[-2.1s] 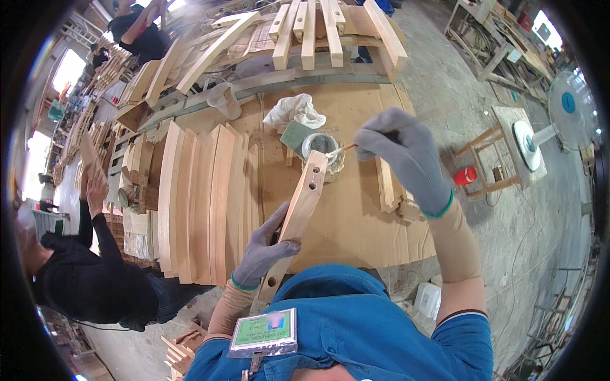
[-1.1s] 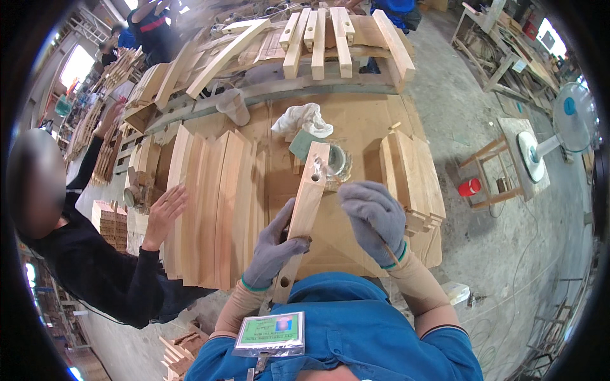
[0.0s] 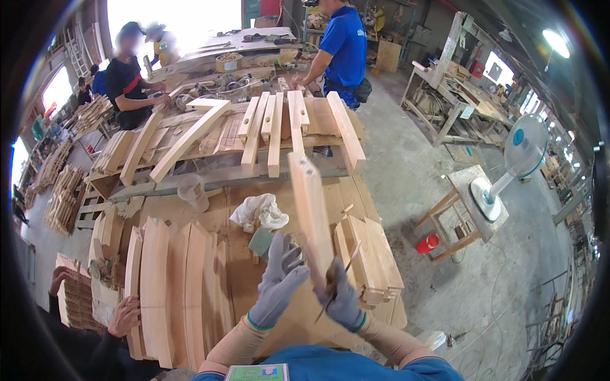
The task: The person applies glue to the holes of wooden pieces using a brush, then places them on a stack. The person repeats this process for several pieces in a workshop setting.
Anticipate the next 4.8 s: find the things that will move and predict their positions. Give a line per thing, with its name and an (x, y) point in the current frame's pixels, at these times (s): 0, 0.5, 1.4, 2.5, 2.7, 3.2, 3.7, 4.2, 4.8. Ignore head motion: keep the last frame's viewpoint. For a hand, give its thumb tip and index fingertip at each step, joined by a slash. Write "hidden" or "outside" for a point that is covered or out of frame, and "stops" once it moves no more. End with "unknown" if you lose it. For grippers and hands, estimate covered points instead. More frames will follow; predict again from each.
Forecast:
thin glue brush: (341, 276) (342, 119) (360, 247) (351, 290) (355, 281) (316, 266) (321, 264) (321, 276) (321, 275)
short wooden piece with holes: (313, 219) (334, 107) (333, 117) stops
long curved wooden piece: (198, 291) (198, 291) (198, 291) (222, 281) (234, 264) (267, 256) (266, 258) stops
left hand: (300, 270)/(280, 235) (236, 269)/(225, 252) (251, 286)/(239, 271) (222, 282)/(228, 273) (239, 270)/(244, 260) (277, 266)/(268, 253) stops
right hand: (316, 288)/(337, 256) (337, 121)/(335, 112) (349, 246)/(350, 241) (356, 290)/(348, 281) (349, 275)/(344, 271) (308, 264)/(310, 263) (312, 264)/(314, 264) (316, 279)/(318, 275) (315, 275)/(315, 272)

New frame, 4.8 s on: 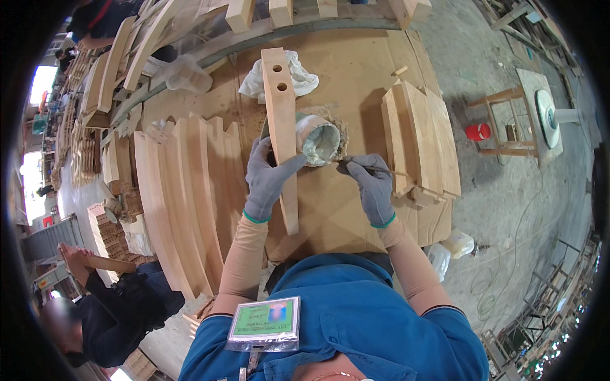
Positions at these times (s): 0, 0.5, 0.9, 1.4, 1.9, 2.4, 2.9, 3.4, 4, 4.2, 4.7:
thin glue brush: (362, 166) (361, 154) (400, 203) (397, 230) (399, 247) (388, 259) (425, 260) (429, 236) (408, 216) (429, 214) (415, 242)
long curved wooden piece: (282, 138) (222, 160) (266, 242) (283, 275) (287, 277) (286, 281) (287, 275) (288, 270) (294, 279) (292, 269) (281, 277)
left hand: (302, 158)/(287, 139) (247, 183)/(241, 158) (275, 275)/(260, 221) (295, 300)/(279, 241) (298, 303)/(282, 244) (300, 300)/(284, 240) (301, 299)/(281, 241) (302, 296)/(280, 241) (302, 301)/(282, 247) (300, 296)/(281, 242) (292, 306)/(284, 249)
right hand: (354, 165)/(355, 161) (369, 151)/(362, 151) (424, 192)/(409, 203) (403, 224)/(405, 231) (395, 252)/(414, 257) (386, 262)/(404, 265) (372, 267)/(381, 267) (380, 246)/(395, 235) (348, 239)/(368, 234) (401, 220)/(409, 214) (397, 233)/(412, 243)

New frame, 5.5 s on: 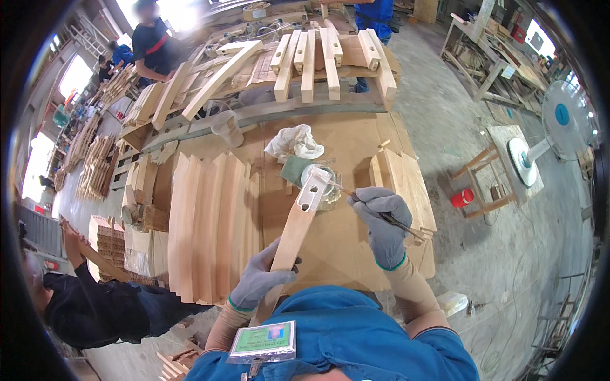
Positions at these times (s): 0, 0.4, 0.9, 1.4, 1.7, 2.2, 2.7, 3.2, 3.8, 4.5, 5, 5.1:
thin glue brush: (374, 210) (366, 221) (371, 217) (350, 221) (363, 230) (372, 159) (370, 123) (383, 210) (384, 216) (388, 264) (366, 211) (365, 198)
long curved wooden piece: (290, 244) (290, 241) (288, 241) (259, 176) (289, 145) (357, 88) (354, 73) stops
short wooden piece with holes: (376, 173) (376, 173) (376, 173) (376, 173) (376, 173) (376, 173) (376, 173) (376, 173) (376, 173) (366, 226) (268, 193) (274, 188)
left hand: (294, 277)/(292, 238) (295, 273)/(292, 235) (292, 273)/(293, 238) (279, 199)/(272, 176) (304, 141)/(297, 120) (282, 164)/(274, 146) (270, 193)/(267, 182) (280, 216)/(276, 204) (297, 243)/(296, 227) (331, 257)/(325, 237) (263, 189)/(276, 188) (268, 181)/(280, 180)
right hand: (361, 203)/(373, 206) (346, 219)/(362, 220) (351, 212)/(362, 214) (331, 252)/(339, 220) (335, 252)/(350, 225) (354, 134)/(358, 139) (361, 107)/(365, 105) (376, 222)/(381, 203) (383, 219)/(389, 210) (376, 262)/(380, 252) (365, 211)/(358, 204) (355, 192)/(352, 191)

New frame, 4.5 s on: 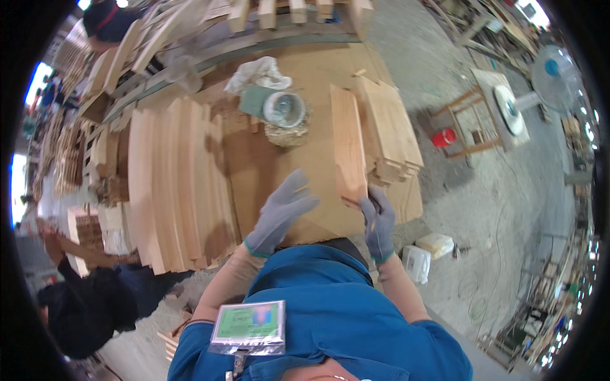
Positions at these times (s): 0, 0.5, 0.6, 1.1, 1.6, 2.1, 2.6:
thin glue brush: (374, 202) (346, 138) (343, 124) (331, 116) (335, 121) (324, 127) (358, 128)
short wooden piece with holes: (349, 145) (224, 124) (233, 119) (260, 96) (262, 92) (264, 93) (254, 102)
left hand: (307, 195)/(299, 172) (220, 121)/(238, 120) (226, 112)/(242, 112) (267, 126)/(267, 115) (271, 130)/(270, 116) (276, 128)/(271, 115) (272, 124)/(258, 113)
right hand: (360, 200)/(364, 189) (344, 137)/(335, 130) (331, 117)/(327, 117) (314, 117)/(317, 114) (320, 121)/(322, 119) (321, 131)/(323, 125) (339, 135)/(334, 130)

